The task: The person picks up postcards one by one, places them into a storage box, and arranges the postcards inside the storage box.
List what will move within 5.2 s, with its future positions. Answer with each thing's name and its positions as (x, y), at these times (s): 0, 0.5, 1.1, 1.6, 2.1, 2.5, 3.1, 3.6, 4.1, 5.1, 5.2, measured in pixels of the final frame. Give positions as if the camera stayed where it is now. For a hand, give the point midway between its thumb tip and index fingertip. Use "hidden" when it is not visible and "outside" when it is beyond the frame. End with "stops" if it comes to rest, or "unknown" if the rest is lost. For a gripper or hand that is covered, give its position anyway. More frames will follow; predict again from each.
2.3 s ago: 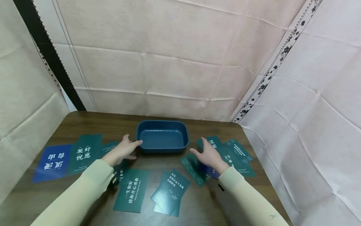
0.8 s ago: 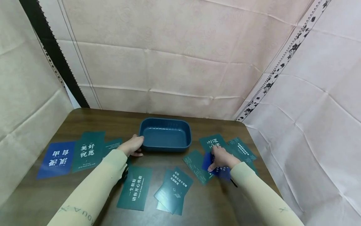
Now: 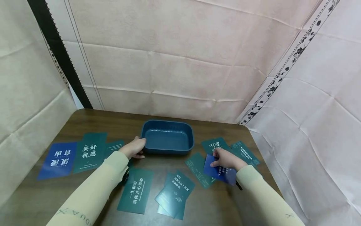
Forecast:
blue postcard with small white text: (220, 170) (220, 169) (219, 150) (202, 122) (178, 128) (173, 137) (173, 140) stops
right hand: (210, 161) (214, 156) (215, 137) (205, 111) (179, 116) (168, 127) (168, 133) stops

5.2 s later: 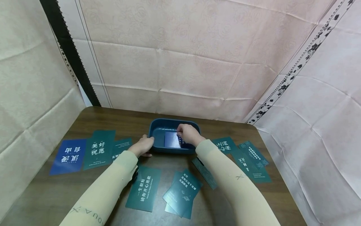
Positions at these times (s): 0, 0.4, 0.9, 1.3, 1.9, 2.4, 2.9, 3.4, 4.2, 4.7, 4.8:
green postcard with small text at one end: (206, 173) (206, 173) (206, 173) (206, 173) (209, 170) (210, 170) (211, 170) (211, 170) (214, 165) (211, 156) (209, 155)
right hand: (176, 133) (182, 128) (198, 131) (205, 147) (207, 164) (208, 166) (209, 166) (209, 165) (216, 154) (213, 145) (211, 143)

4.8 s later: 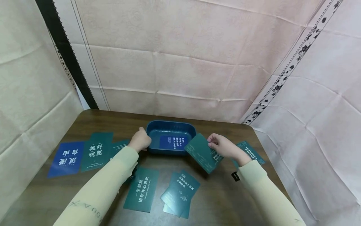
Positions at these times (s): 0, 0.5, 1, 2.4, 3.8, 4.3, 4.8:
green postcard with small text at one end: (204, 153) (201, 147) (192, 136) (176, 137) (173, 144) stops
right hand: (207, 144) (204, 137) (194, 127) (174, 132) (173, 139) (173, 139) (183, 128)

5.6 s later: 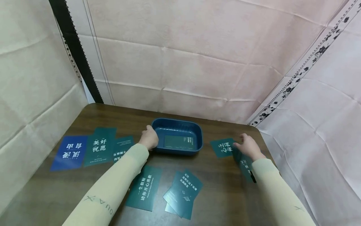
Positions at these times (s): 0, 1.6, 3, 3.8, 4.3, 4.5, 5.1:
green postcard with two long text lines: hidden hidden (257, 156) (253, 150) (240, 140) (234, 136) (216, 125)

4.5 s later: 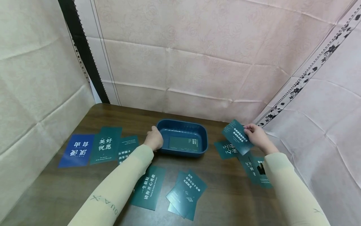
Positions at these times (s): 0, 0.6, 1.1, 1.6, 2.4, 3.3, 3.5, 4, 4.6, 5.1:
green postcard with two long text lines: (239, 137) (220, 125) (205, 122) (189, 128) (185, 138) (184, 141) stops
right hand: (243, 129) (225, 118) (210, 114) (191, 121) (185, 133) (184, 138) (184, 139) (184, 140) (203, 127) (227, 137)

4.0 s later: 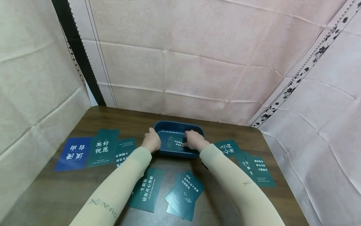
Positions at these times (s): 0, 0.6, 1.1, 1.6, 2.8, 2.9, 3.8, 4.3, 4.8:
right hand: (182, 141) (200, 128) (224, 137) (230, 144) (231, 149) (231, 149) (231, 146) (233, 143) (237, 142)

